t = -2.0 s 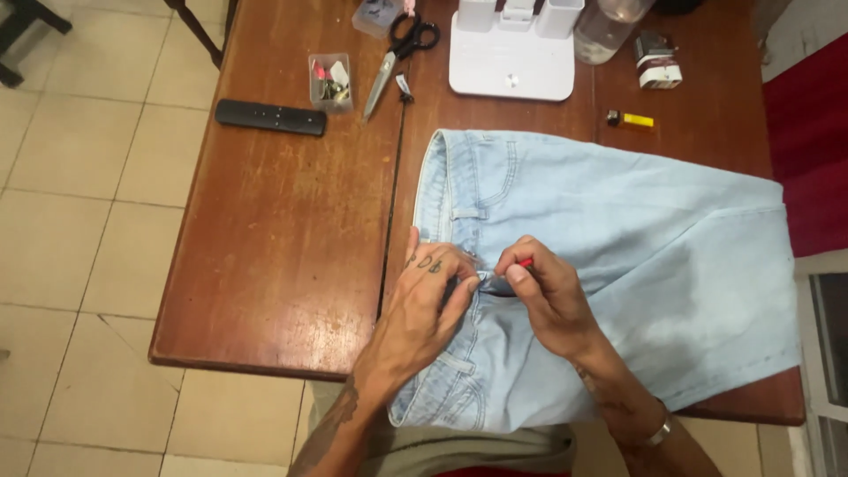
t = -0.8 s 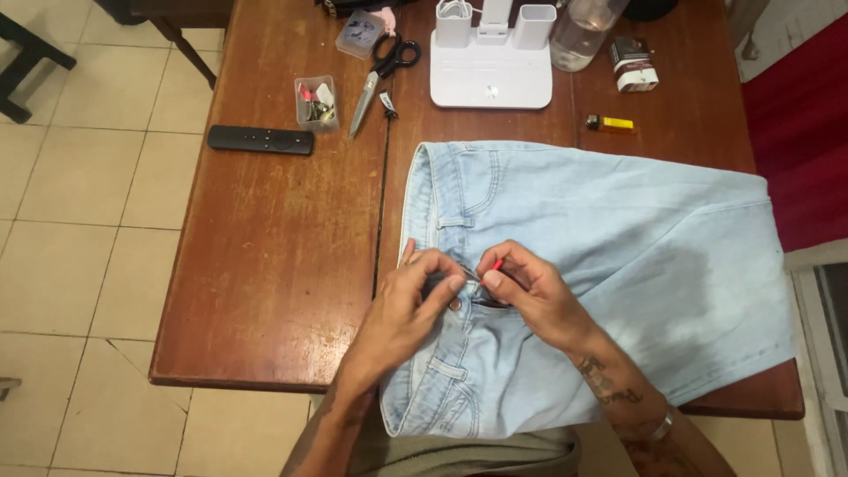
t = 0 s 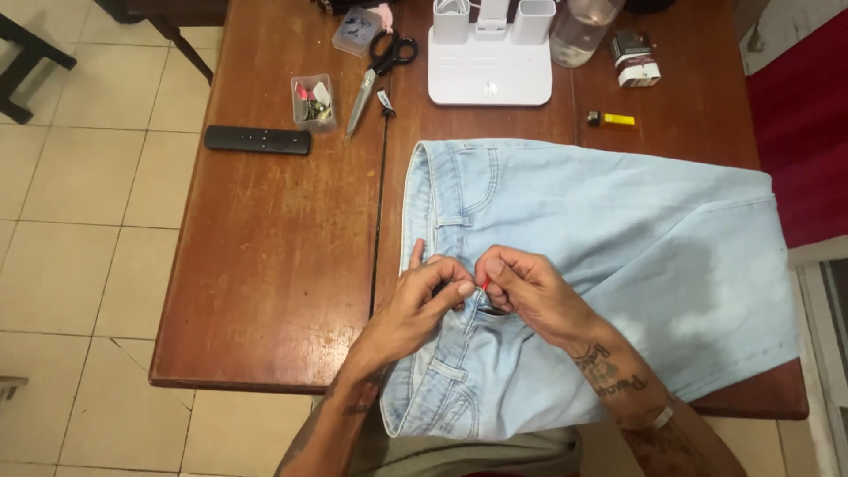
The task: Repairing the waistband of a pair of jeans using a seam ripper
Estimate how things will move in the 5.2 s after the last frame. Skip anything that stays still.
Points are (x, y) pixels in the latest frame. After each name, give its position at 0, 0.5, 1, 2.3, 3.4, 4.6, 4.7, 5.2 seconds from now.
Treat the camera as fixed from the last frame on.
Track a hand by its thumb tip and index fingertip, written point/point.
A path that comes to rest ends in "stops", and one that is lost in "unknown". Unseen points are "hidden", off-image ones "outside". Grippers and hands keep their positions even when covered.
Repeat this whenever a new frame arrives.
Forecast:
red seam ripper: (485, 282) (486, 281) (484, 277) hidden (503, 269) (515, 258) (528, 251) (488, 334)
left hand: (474, 287)/(469, 293) (466, 275)/(465, 284) (472, 278)/(467, 290) (468, 294)/(453, 272) (462, 293)/(454, 287) (453, 295)/(450, 298) (452, 297)/(448, 300) (447, 298)/(448, 307)
right hand: (490, 258)/(482, 278) (501, 256)/(483, 273) (495, 249)/(482, 271) (538, 235)/(519, 260) (471, 297)/(468, 290) (498, 267)/(485, 263) (530, 251)/(504, 251) (478, 327)/(496, 323)

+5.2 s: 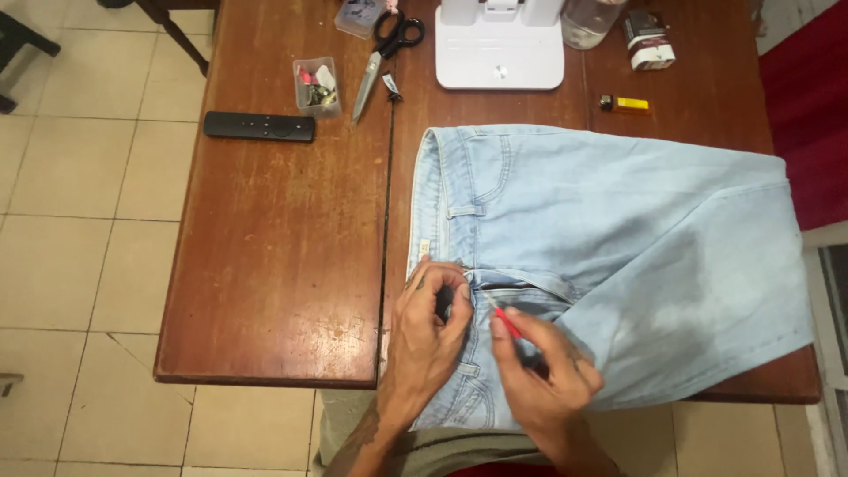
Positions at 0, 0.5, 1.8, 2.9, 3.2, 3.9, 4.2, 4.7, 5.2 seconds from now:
red seam ripper: (506, 323) (484, 309) (483, 311) (505, 323) (515, 334) (507, 335) (506, 334) (506, 325) (499, 322)
light blue jeans: (599, 274) (598, 272) (600, 278) (612, 281) (615, 282) (609, 284) stops
left hand: (462, 287)/(463, 296) (463, 290)/(462, 295) (463, 293)/(462, 303) (477, 299)/(481, 295) (477, 308)/(481, 299) (474, 305)/(480, 293) (473, 304)/(479, 294) (479, 311)/(483, 294) (479, 316)/(482, 295)
right hand: (495, 316)/(514, 312) (482, 317)/(486, 321) (480, 316)/(486, 319) (501, 332)/(514, 336) (508, 341)/(521, 347) (505, 338)/(512, 344) (503, 340)/(510, 344) (504, 331)/(510, 335) (497, 331)/(509, 336)

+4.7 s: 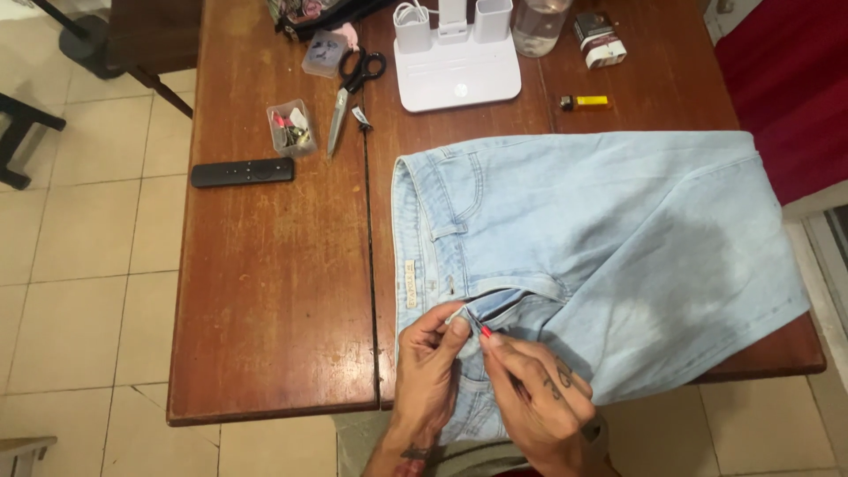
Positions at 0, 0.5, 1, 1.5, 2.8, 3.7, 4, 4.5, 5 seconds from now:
red seam ripper: (486, 333) (481, 330) (493, 343) (486, 336) (478, 248) (488, 315) (486, 289) (475, 275) (468, 278)
light blue jeans: (588, 278) (586, 279) (587, 278) (589, 276) (588, 273) (561, 271) (559, 270) (557, 263) (554, 260)
left hand: (467, 322)/(471, 304) (467, 327)/(470, 305) (454, 312)/(462, 301) (458, 318)/(466, 307) (478, 299)/(477, 297) (451, 305)/(448, 317) (445, 299)/(447, 311) (445, 290)/(444, 299) (441, 287)/(441, 297)
right hand: (485, 339)/(491, 342) (480, 340)/(491, 343) (491, 349)/(503, 353) (485, 344)/(492, 347) (486, 246)/(492, 253) (501, 317)/(501, 314) (499, 288)/(492, 289) (487, 266)/(475, 273) (480, 270)/(465, 274)

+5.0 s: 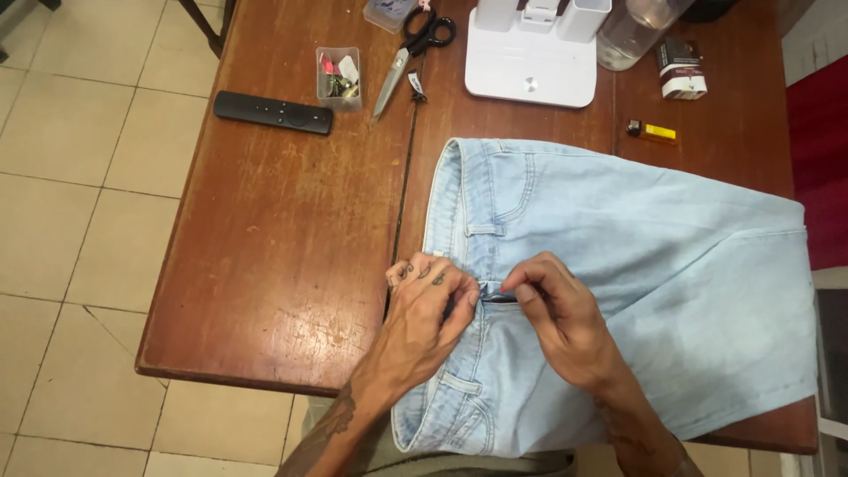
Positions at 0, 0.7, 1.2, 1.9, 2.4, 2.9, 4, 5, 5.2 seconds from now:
red seam ripper: (505, 288) (504, 277) (501, 282) (515, 284) (505, 284) (498, 289) (539, 274) (542, 265) (537, 264)
light blue jeans: (608, 293) (608, 291) (608, 294) (618, 294) (617, 292) (617, 291) (631, 303) (636, 306) (625, 292)
left hand: (475, 292)/(471, 302) (475, 293)/(472, 301) (483, 298)/(479, 305) (485, 295)/(483, 301) (485, 296)/(481, 301) (482, 298)/(480, 304) (513, 310)/(492, 296) (495, 285)/(494, 291) (484, 284)/(481, 291)
right hand: (520, 283)/(503, 283) (516, 261)/(500, 277) (512, 263)/(501, 284) (531, 260)/(512, 276) (522, 266)/(503, 283) (503, 278)/(493, 301) (507, 297)/(506, 298) (546, 255)/(527, 260) (574, 250)/(546, 228)

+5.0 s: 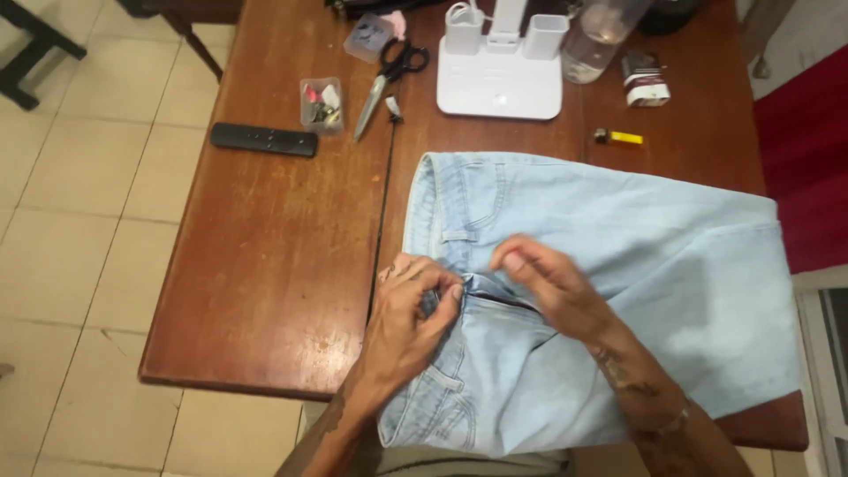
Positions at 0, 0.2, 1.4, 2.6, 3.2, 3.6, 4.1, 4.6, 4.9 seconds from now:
red seam ripper: (506, 264) (502, 263) (480, 260) (481, 260) (473, 284) (491, 256) (479, 272) (493, 260) (487, 265)
light blue jeans: (588, 297) (577, 284) stops
left hand: (459, 284)/(459, 289) (449, 283)/(447, 290) stops
right hand: (509, 254)/(492, 260) (528, 247)/(504, 228) (469, 262)/(465, 283) (471, 258)/(464, 278) (454, 285)/(452, 298) (479, 255)/(469, 274) (461, 271)/(460, 290) (484, 258)/(472, 276) (477, 261)/(467, 280)

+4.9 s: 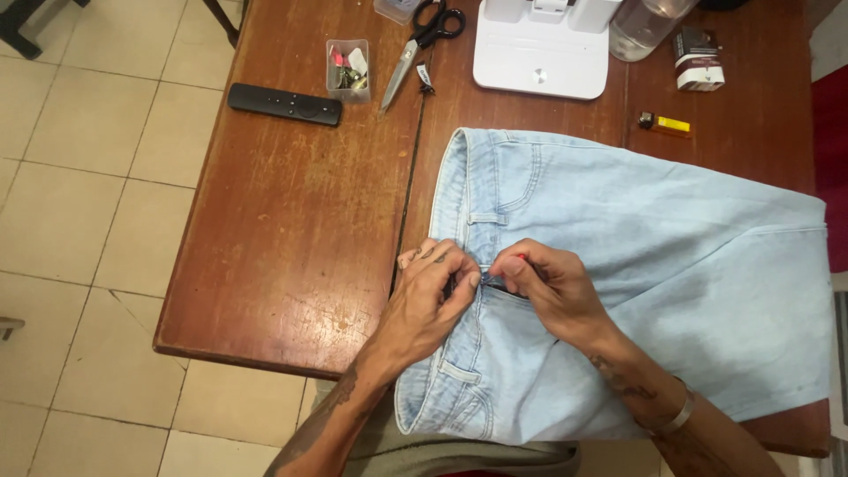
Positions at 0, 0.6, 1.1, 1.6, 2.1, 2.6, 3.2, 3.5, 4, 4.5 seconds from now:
red seam ripper: (518, 260) (504, 284) (514, 259) (512, 259) (507, 289) (513, 259) (504, 266) (503, 275) (503, 270) (500, 279)
left hand: (478, 276)/(473, 286) (479, 280)/(473, 290) (480, 277)/(474, 286) (478, 276)/(473, 286) (476, 277)/(471, 287) (482, 279)/(478, 288) (487, 285)/(481, 292) stops
right hand: (508, 255)/(496, 274) (485, 285)/(483, 299) (509, 251)/(496, 271) (503, 256)/(492, 276) (484, 287)/(480, 298) (507, 253)/(497, 272) (509, 252)/(502, 277) (507, 259)/(503, 282) (511, 254)/(502, 277) (503, 268)/(499, 288)

